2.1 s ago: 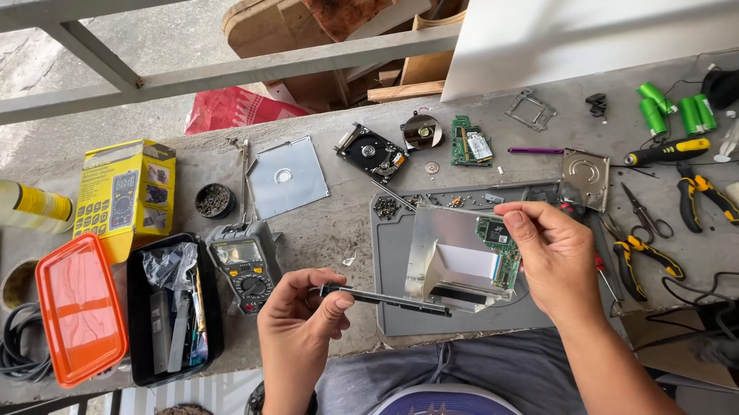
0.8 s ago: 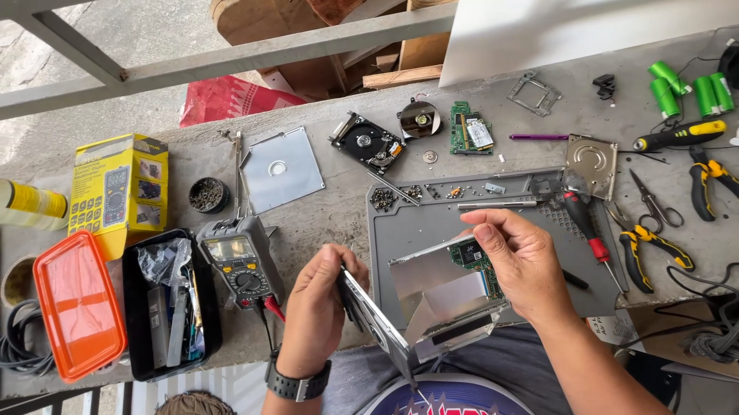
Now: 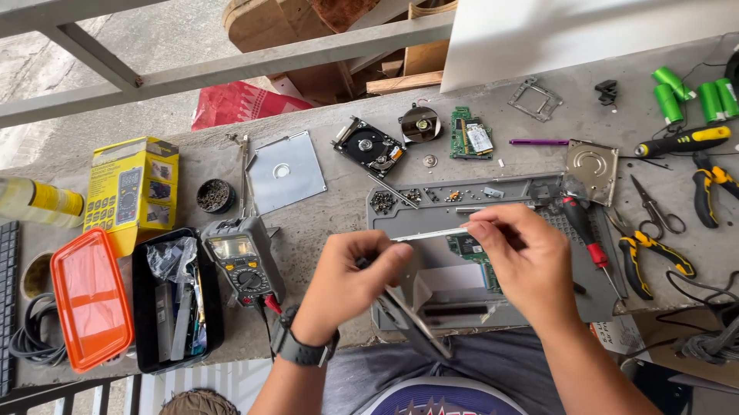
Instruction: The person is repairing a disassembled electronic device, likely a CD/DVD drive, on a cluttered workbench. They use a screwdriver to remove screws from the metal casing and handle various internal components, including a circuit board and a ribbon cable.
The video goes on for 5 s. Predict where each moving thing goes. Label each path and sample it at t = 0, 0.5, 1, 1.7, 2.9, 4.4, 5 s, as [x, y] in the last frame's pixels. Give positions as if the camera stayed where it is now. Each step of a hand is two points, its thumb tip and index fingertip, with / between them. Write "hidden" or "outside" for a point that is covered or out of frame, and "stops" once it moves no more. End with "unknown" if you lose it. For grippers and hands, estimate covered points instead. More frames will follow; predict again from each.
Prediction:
silver metal drive casing with circuit board and ribbon cable: [453, 277] [426, 285] [451, 290] [363, 312] [378, 292] [382, 296] [384, 297]
black optical drive tray mechanism: [406, 317] [362, 310] [371, 304] [409, 339] [439, 277] stops
left hand: [407, 247]/[396, 274] [346, 226]/[351, 230] [321, 276]/[348, 273] [403, 318]/[388, 240] [350, 309]/[327, 262] [348, 307]/[335, 265] [349, 308]/[339, 265]
right hand: [475, 218]/[473, 215] [449, 227]/[446, 215] [474, 234]/[469, 224] [373, 312]/[355, 303] [456, 316]/[466, 224] [459, 250]/[464, 250] [462, 246]/[467, 250]

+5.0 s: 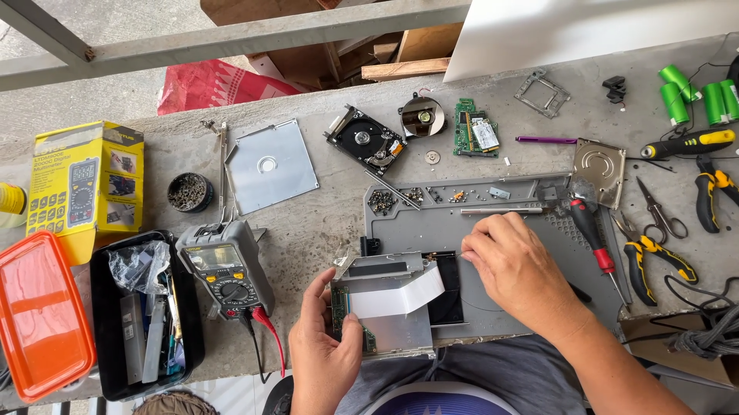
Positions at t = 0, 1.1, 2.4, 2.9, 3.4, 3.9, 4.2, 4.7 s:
left hand: [346, 320]/[334, 272] [355, 326]/[357, 271] stops
right hand: [468, 252]/[473, 256] [447, 297]/[459, 253] [457, 293]/[464, 261] [452, 293]/[458, 261] [454, 293]/[464, 259] [452, 294]/[460, 261] [446, 294]/[453, 262] [447, 294]/[451, 262]

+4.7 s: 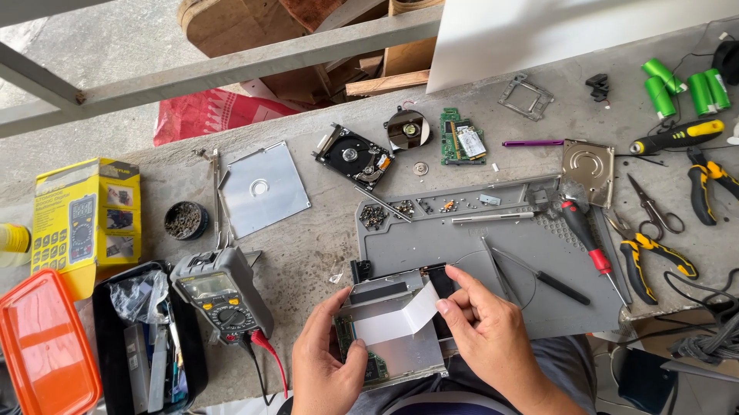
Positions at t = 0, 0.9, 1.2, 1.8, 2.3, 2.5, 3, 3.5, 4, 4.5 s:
silver metal drive casing with circuit board and ribbon cable: [389, 329] [391, 330] [390, 330] [389, 324] [386, 323] [384, 323] [386, 327] [388, 325] [387, 314] [379, 318]
left hand: [354, 345]/[352, 291] [352, 346]/[351, 292] [353, 345]/[349, 291] [338, 355]/[344, 296] [344, 356]/[347, 301] [344, 356]/[348, 302] [344, 356]/[347, 302] [346, 346]/[349, 304] [348, 343]/[356, 314] [341, 352]/[350, 319]
right hand: [445, 305]/[447, 272] [450, 309]/[455, 269] [450, 310]/[453, 271] [437, 321]/[434, 305] [383, 347]/[376, 342] [385, 349]/[375, 344] [411, 353]/[389, 327] [391, 358]/[383, 353] [383, 346]/[388, 349] [385, 347]/[388, 355]

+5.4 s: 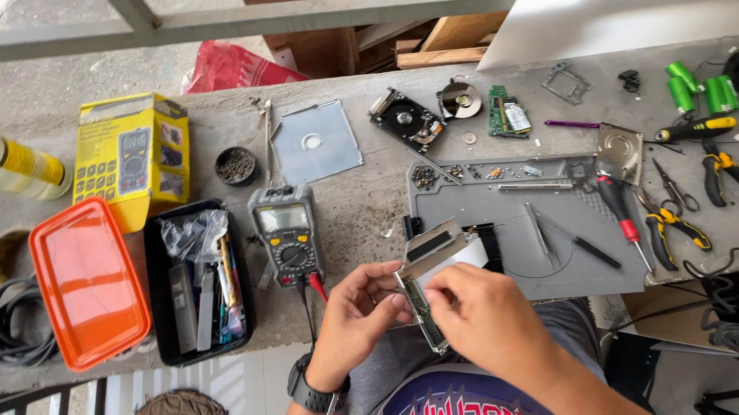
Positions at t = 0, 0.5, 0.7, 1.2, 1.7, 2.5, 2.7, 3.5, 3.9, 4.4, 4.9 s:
silver metal drive casing with circuit board and ribbon cable: [439, 271] [478, 273] [549, 241] [609, 222] [598, 223] [591, 229] [604, 223] [575, 225] [586, 208] stops
black optical drive tray mechanism: [485, 246] [485, 246] [485, 246] [485, 246] [485, 246] [475, 263] [474, 266] [419, 277] [416, 280] [473, 258] [472, 261]
small black precision screwdriver: [587, 247] [587, 247] [587, 247] [587, 247] [587, 247] [587, 247] [587, 247] [587, 247] [557, 227] [593, 232] [554, 246]
metal tweezers: [539, 234] [539, 234] [539, 234] [539, 234] [539, 234] [539, 234] [539, 234] [539, 234] [539, 217] [579, 222] [590, 212]
left hand: [403, 299]/[402, 269] [409, 282]/[396, 258] [466, 260]/[450, 241] [432, 250]/[431, 237] [470, 319]/[430, 227] [462, 311]/[460, 228] [463, 318]/[453, 229] [413, 327]/[407, 240] [414, 327]/[405, 243] [476, 307]/[463, 223] [481, 318]/[449, 225]
right hand: [433, 294]/[433, 299] [495, 287]/[491, 253] [496, 374]/[499, 241] [573, 273]/[560, 256] [578, 272]/[573, 245] [589, 282]/[586, 287] [581, 281]/[585, 282] [566, 270]/[540, 248] [553, 236]/[558, 214] [609, 257]/[600, 224] [563, 259]/[559, 242]

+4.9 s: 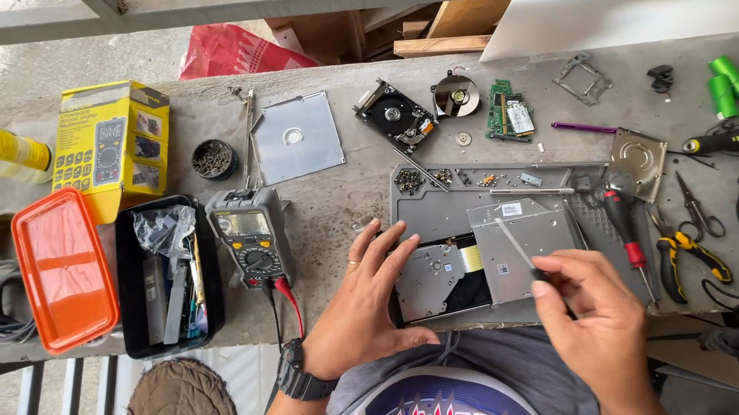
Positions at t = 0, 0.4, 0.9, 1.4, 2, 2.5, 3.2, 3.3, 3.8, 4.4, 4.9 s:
black optical drive tray mechanism: [436, 279] [435, 279] [436, 281] [437, 281] [436, 283] [455, 292] stops
small black precision screwdriver: [533, 267] [533, 224] [492, 236] [490, 238] [485, 248] [478, 249] [476, 254] [471, 255] [467, 243] [483, 235] [518, 227]
left hand: [440, 341]/[417, 239] [373, 262]/[375, 226] [388, 268]/[382, 232] [389, 268]/[384, 234] [387, 259]/[386, 235] [448, 247]/[461, 239] [457, 249]/[443, 252] [463, 252]/[463, 228] [445, 245]/[438, 249] [448, 250]/[444, 251] [449, 245]/[445, 251]
right hand: [541, 284]/[538, 265] [562, 220]/[592, 184] [486, 235]/[492, 202] [482, 235]/[483, 205] [469, 245]/[473, 219] [457, 251]/[459, 203] [473, 249]/[456, 226] [474, 241]/[465, 228] [445, 244]/[444, 228] [456, 239]/[456, 224] [479, 231]/[484, 208]

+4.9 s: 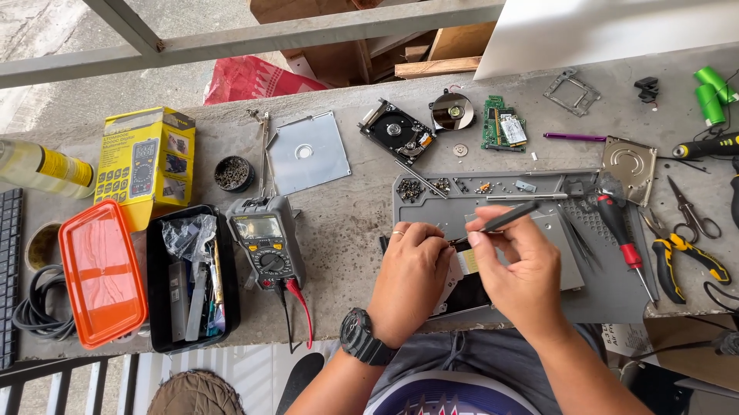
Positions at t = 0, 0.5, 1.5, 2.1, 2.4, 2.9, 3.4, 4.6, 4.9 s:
small black precision screwdriver: [501, 220] [440, 229] [386, 246] [385, 247] [398, 240] [404, 239] [456, 213] [389, 277] [378, 276]
left hand: [449, 247]/[445, 253] [375, 202]/[376, 199] [397, 248]/[397, 251] [400, 248]/[398, 254] [403, 252]/[389, 255] [392, 258]/[395, 258] [399, 249]/[396, 251] [394, 279]/[403, 273] [399, 274]/[396, 283]
right hand: [476, 232]/[479, 211] [428, 244]/[462, 188] [391, 238]/[366, 235] [381, 249]/[362, 232] [385, 250]/[381, 231] [391, 249]/[390, 236] [430, 232]/[435, 203] [389, 285]/[384, 257] [386, 275]/[365, 267]

